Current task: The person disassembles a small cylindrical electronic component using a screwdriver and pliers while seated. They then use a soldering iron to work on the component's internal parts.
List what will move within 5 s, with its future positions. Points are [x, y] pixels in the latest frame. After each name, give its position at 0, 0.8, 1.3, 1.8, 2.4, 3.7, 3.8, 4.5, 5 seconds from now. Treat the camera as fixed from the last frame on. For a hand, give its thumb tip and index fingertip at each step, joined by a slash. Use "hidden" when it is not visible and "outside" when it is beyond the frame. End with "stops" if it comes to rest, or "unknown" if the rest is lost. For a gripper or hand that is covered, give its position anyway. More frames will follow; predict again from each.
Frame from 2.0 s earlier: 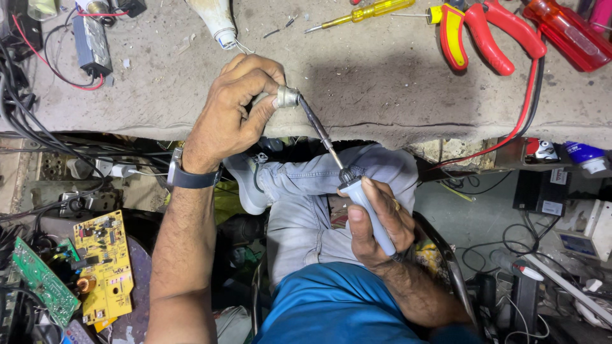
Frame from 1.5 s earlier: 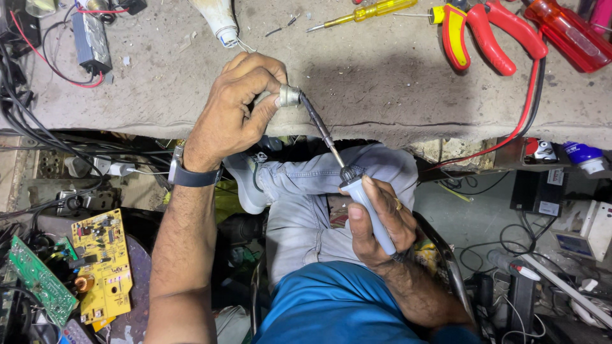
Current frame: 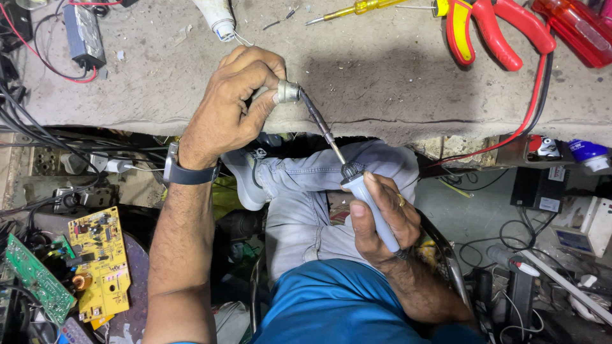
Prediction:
soldering iron with pale blue handle: [351, 173] [352, 175] [354, 174] [355, 173] [357, 174] [439, 165] [444, 168] [436, 156] [374, 165]
small cylindrical metal bulb cap: [288, 92] [288, 91] [288, 91] [288, 93] [288, 92] [301, 81] [301, 81] [261, 90] [248, 90]
left hand: [284, 99]/[272, 91] [283, 97]/[272, 91] [284, 98]/[273, 92] [282, 99]/[275, 90] [283, 98]/[282, 86] [231, 46]/[231, 28] [243, 51]/[254, 21] [269, 102]/[256, 70] [247, 100]/[251, 66]
right hand: [357, 202]/[368, 174] [360, 203]/[370, 174] [361, 201]/[370, 171] [362, 202]/[371, 173] [368, 201]/[372, 172] [454, 206]/[466, 163] [460, 210]/[477, 165] [447, 203]/[468, 153] [386, 195]/[406, 161]

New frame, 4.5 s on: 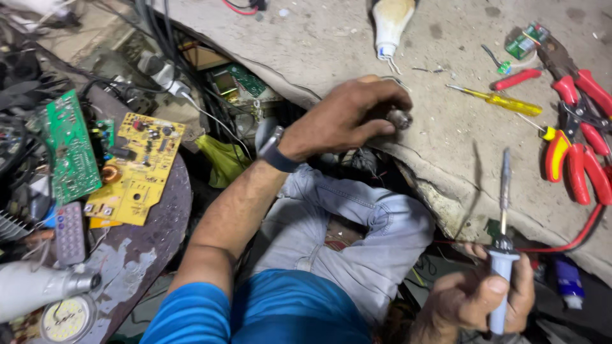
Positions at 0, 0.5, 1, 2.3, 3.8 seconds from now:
soldering iron with pale blue handle: [503, 246] [451, 226] [422, 210] [417, 200] [419, 204]
small cylindrical metal bulb cap: [400, 119] [388, 113] stops
left hand: [395, 131]/[407, 103] [381, 119]/[403, 98] stops
right hand: [504, 286]/[526, 256] [454, 255]/[479, 236] [420, 234]/[440, 216] [413, 223]/[431, 208] [415, 228]/[437, 214]

